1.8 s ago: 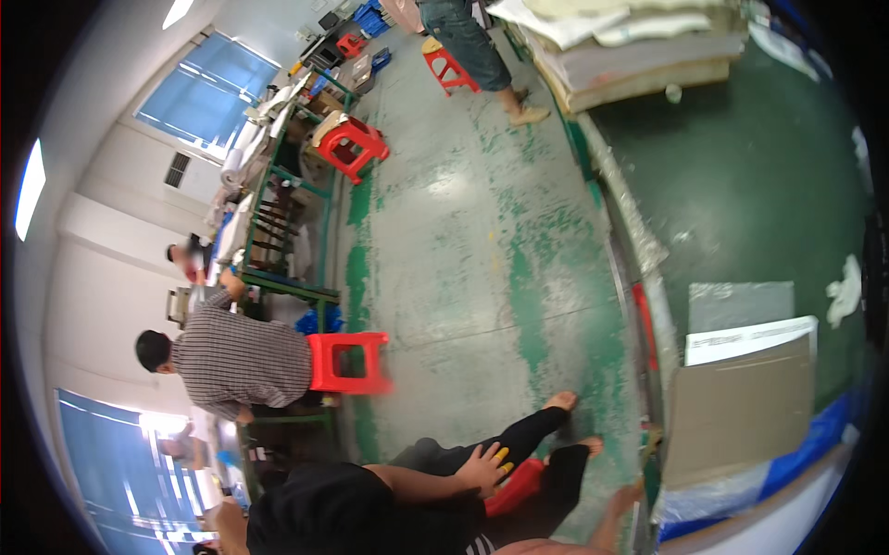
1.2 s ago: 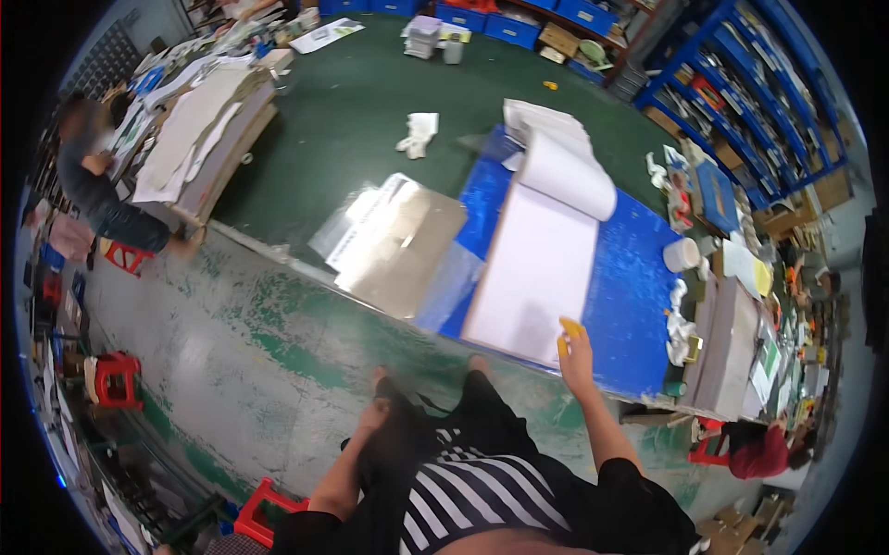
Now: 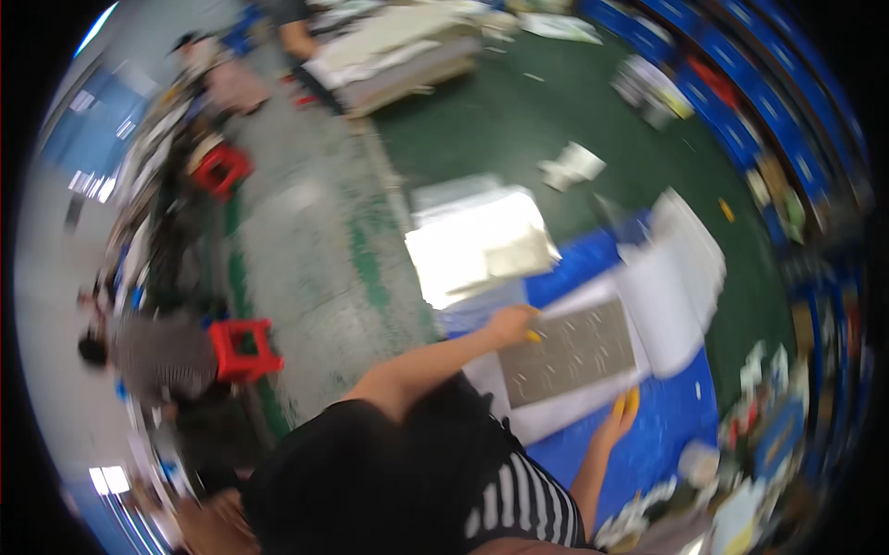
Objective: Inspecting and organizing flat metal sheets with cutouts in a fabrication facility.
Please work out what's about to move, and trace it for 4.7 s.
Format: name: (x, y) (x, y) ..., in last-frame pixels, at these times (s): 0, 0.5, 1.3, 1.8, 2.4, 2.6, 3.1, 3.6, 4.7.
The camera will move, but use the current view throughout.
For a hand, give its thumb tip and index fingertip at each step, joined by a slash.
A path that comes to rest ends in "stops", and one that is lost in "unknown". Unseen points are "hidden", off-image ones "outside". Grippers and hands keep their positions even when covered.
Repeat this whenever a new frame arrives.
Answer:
metal sheet with cutouts: (567, 352) (576, 364) (521, 338) (494, 278) (486, 255) (487, 251) (487, 251) (487, 251) hidden
metal sheet with cutouts: hidden hidden hidden hidden hidden hidden (577, 356) (558, 338) (486, 256)
left hand: (535, 340)/(535, 313) (546, 355)/(553, 345) (473, 336)/(475, 321) (443, 253)/(446, 247) (446, 260)/(448, 252) (468, 290)/(472, 281) (533, 339)/(539, 314) (515, 317)/(516, 306) (441, 240)/(445, 233)
right hand: (621, 397)/(632, 387) (597, 398)/(603, 387) (546, 371)/(554, 362) (512, 305)/(514, 294) (574, 403)/(592, 392) (566, 419)/(582, 414) (716, 360)/(720, 357) (623, 388)/(629, 378) (516, 310)/(520, 298)

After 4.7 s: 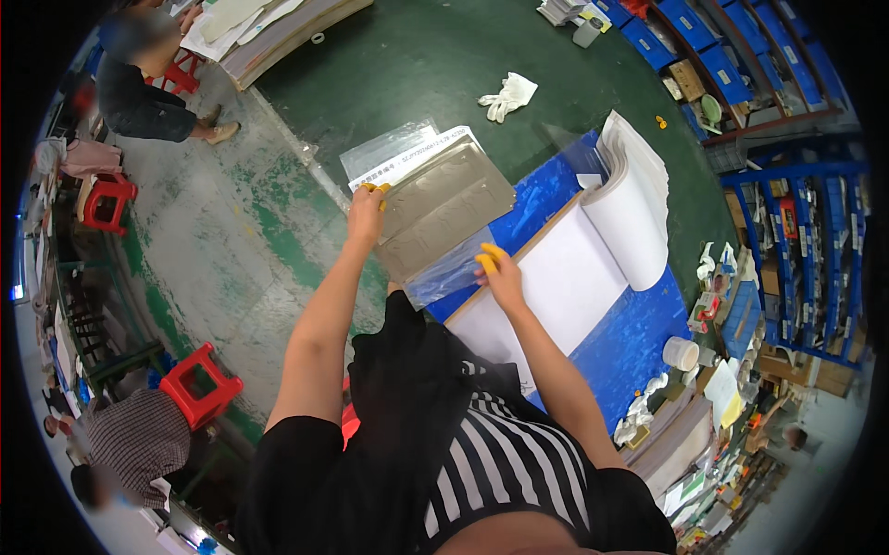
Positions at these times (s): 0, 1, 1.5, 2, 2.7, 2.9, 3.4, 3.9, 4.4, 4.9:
large white paper pad: (590, 257) (612, 244) (600, 257) (600, 257) (600, 257) (600, 257) (600, 257) (600, 257) (581, 261) (585, 245)
metal sheet with cutouts: hidden (559, 292) (536, 284) (562, 292) (547, 285) (531, 285) (444, 235) (438, 209) (428, 197) (428, 197)
left hand: (379, 203)/(381, 194) (515, 289)/(517, 259) (483, 274)/(485, 254) (515, 284)/(524, 267) (525, 353)/(543, 326) (478, 287)/(481, 258) (401, 224)/(404, 208) (396, 200)/(400, 185) (423, 233)/(429, 221) (508, 292)/(513, 256)
right hand: (484, 259)/(484, 245) (688, 275)/(677, 265) (610, 299)/(625, 284) (590, 327)/(592, 320) (534, 333)/(539, 296) (560, 307)/(541, 285) (479, 257)/(483, 243) (528, 318)/(548, 301) (575, 335)/(578, 334) (678, 253)/(674, 243)

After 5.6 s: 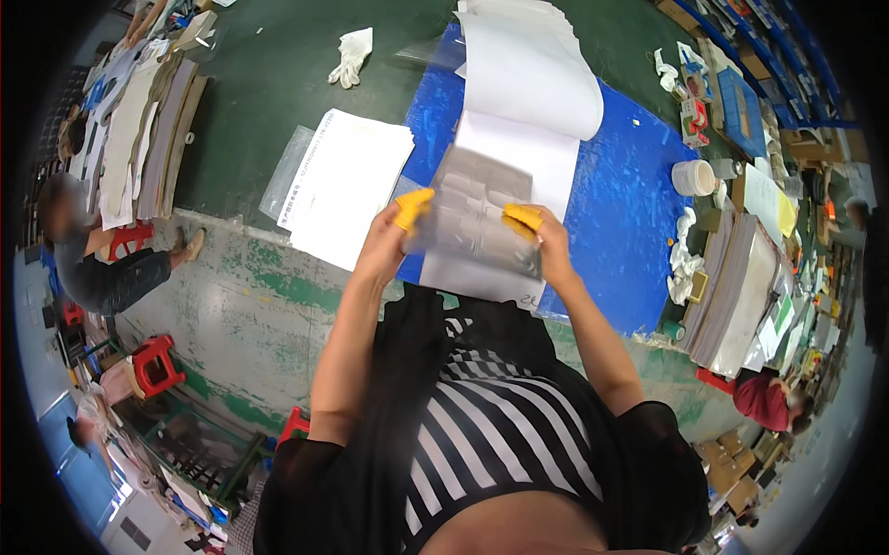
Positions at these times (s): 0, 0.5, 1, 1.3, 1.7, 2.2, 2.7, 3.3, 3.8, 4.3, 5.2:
large white paper pad: (518, 142) (518, 142) (518, 142) (518, 142) (518, 142) (518, 142) (518, 142) (500, 147) (520, 121) (522, 137) (522, 137)
metal sheet with cutouts: (479, 215) (458, 197) (394, 201) (381, 250) (412, 202) (389, 199) (361, 194) (352, 191) stops
metal sheet with cutouts: hidden hidden hidden hidden hidden hidden hidden hidden (509, 197) (476, 202) (417, 185)
left hand: (415, 209)/(422, 195) (405, 222)/(406, 200) (362, 227)/(364, 215) (394, 247)/(396, 230) (346, 226)/(339, 213) (346, 219)/(343, 210) (327, 192)/(320, 183) (374, 216)/(369, 198) (471, 221)/(444, 182) (438, 212)/(427, 183) (407, 240)/(401, 198)
right hand: (520, 234)/(513, 212) (505, 191)/(502, 191) (455, 205)/(455, 161) (433, 244)/(423, 228) (444, 220)/(445, 206) (436, 226)/(441, 204) (397, 229)/(403, 208) (550, 245)/(553, 239) (604, 67)/(596, 53) (540, 217)/(516, 191) (420, 235)/(431, 188)

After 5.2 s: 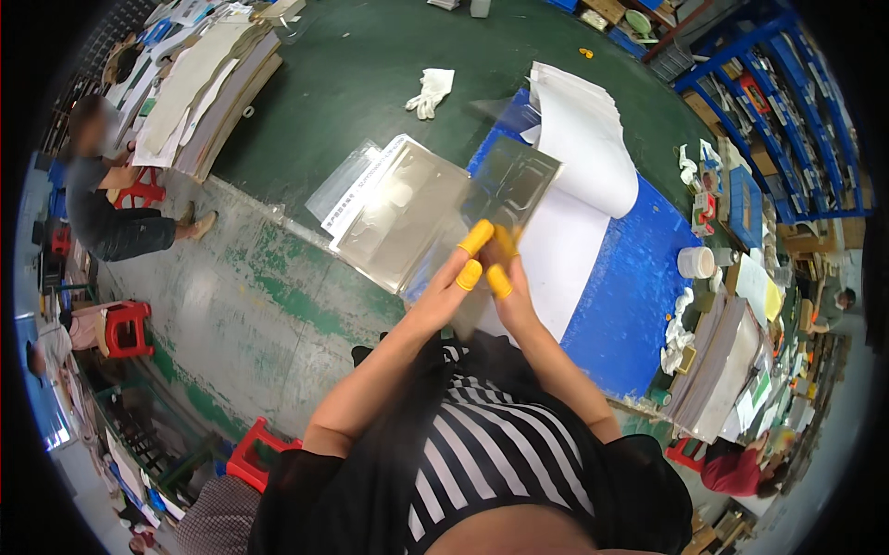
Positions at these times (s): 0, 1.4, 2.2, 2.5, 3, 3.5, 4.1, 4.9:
large white paper pad: (569, 208) (556, 209) (577, 188) (601, 172) (601, 172) (601, 172) (601, 172) (568, 191)
metal sheet with cutouts: (493, 222) (405, 216) (405, 216) (405, 216) (405, 216) hidden hidden hidden
metal sheet with cutouts: hidden hidden (533, 251) (533, 246) (538, 247) (442, 236) (408, 219) (401, 208)
left hand: (480, 265)/(481, 228) (406, 231)/(404, 220) (484, 264)/(474, 240) (493, 273)/(493, 254) (464, 253)/(456, 232) (397, 242)/(396, 233) (361, 218)/(362, 210) (502, 263)/(495, 234)
right hand: (487, 265)/(499, 228) (563, 304)/(572, 296) (646, 182)/(643, 173) (559, 265)/(558, 249) (572, 267)/(561, 253) (492, 257)/(497, 235) (549, 286)/(560, 263) (663, 178)/(651, 165)

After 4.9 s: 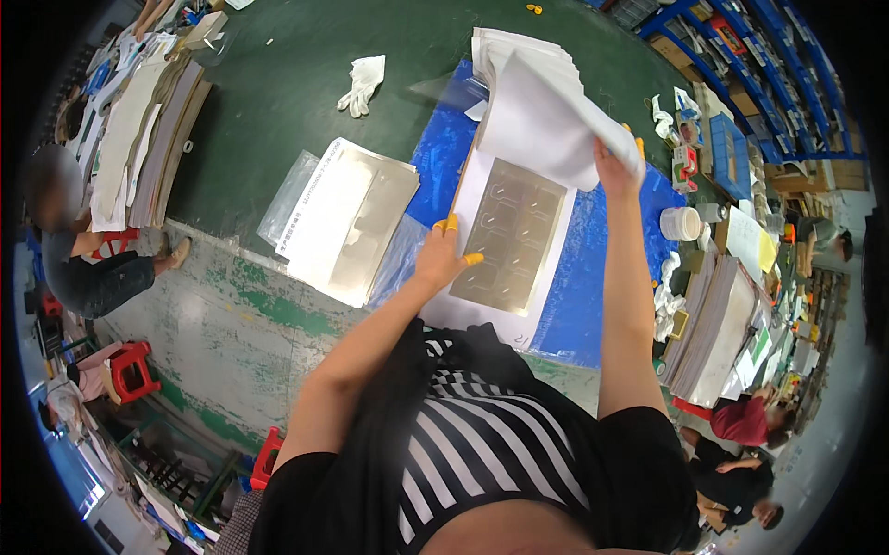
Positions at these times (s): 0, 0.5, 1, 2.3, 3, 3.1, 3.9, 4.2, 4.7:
large white paper pad: (528, 166) (527, 180) (527, 180) (522, 189) (541, 167) stops
metal sheet with cutouts: (508, 236) (482, 238) (421, 242) (346, 218) stops
metal sheet with cutouts: hidden hidden hidden (501, 256) (481, 235) (491, 236) (478, 229) (464, 224) (374, 215)
left hand: (466, 254)/(454, 224) (431, 251)/(429, 236) (366, 262)/(368, 249) (448, 250)/(439, 229) (445, 255)/(441, 241) (453, 264)/(452, 250) (385, 255)/(377, 228) (371, 260)/(363, 237) (364, 252)/(373, 244)
right hand: (636, 139)/(621, 126) (557, 240)/(555, 228) (464, 251)/(470, 236) (625, 195)/(622, 188) (531, 246)/(525, 231) (505, 255)/(505, 237) (525, 236)/(506, 223) (525, 229)/(506, 216) (424, 309)/(407, 302)

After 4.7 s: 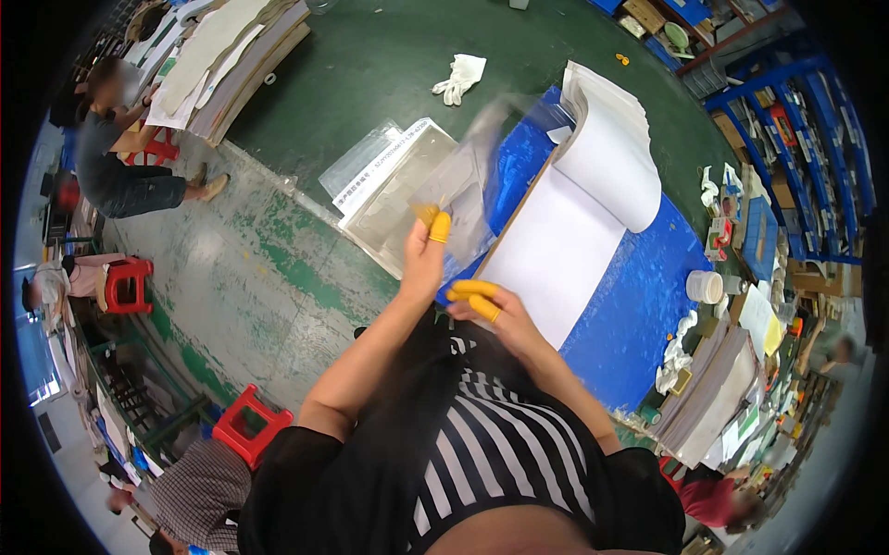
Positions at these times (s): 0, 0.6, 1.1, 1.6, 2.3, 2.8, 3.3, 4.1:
large white paper pad: (579, 215) (579, 215) (579, 215) (579, 215) (574, 216) (577, 196) (574, 215) (574, 215)
metal sheet with cutouts: (465, 187) (482, 210) (423, 203) (421, 200) (422, 198) (422, 198) (422, 198) hidden
metal sheet with cutouts: hidden hidden hidden hidden hidden (544, 253) (517, 240) (420, 205)
left hand: (441, 219)/(449, 215) (427, 229)/(431, 217) (373, 205)/(371, 194) (390, 202)/(389, 186) (467, 233)/(472, 221) (511, 247)/(502, 214) (476, 247)/(476, 230) (368, 198)/(369, 189)
right hand: (479, 290)/(462, 280) (527, 219)/(524, 207) (460, 246)/(466, 229) (569, 306)/(582, 296) (586, 292)/(596, 287) (674, 197)/(670, 184) (560, 275)/(556, 266) (458, 240)/(462, 228)

